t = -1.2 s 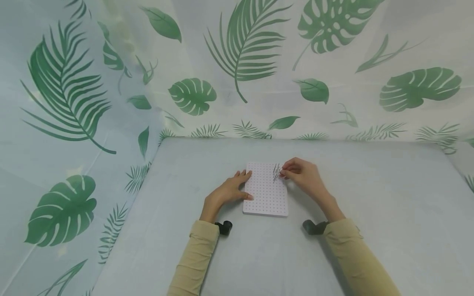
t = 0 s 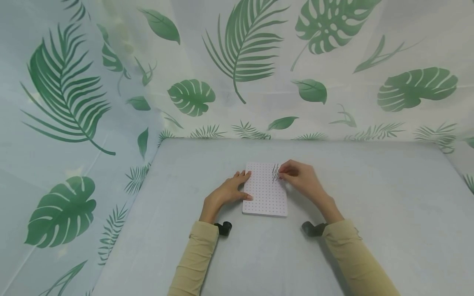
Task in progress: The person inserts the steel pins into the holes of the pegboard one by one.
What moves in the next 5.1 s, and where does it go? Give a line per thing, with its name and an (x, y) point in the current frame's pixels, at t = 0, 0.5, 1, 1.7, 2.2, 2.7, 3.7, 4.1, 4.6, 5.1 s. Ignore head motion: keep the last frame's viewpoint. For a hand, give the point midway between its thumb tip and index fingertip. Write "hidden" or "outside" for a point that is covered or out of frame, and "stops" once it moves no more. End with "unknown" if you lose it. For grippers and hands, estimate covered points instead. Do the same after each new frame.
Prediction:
thin steel pin: hidden hidden hidden hidden hidden hidden hidden (318, 185) (312, 181) (300, 178)
right hand: (287, 174) (286, 176) (290, 177) (306, 177) (319, 180) (325, 182) (326, 182) (327, 179) (321, 175) (311, 172)

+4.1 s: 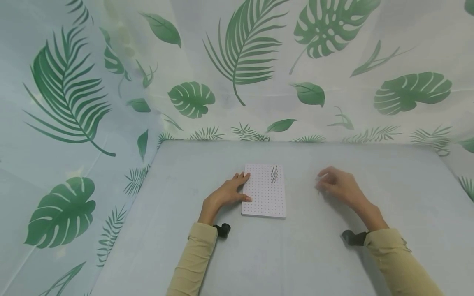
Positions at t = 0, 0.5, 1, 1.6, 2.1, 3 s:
thin steel pin: (316, 187) (310, 182) (298, 180) (289, 178) (280, 179) (275, 180)
right hand: (326, 181) (320, 176) (309, 173) (299, 172) (292, 174) (286, 177)

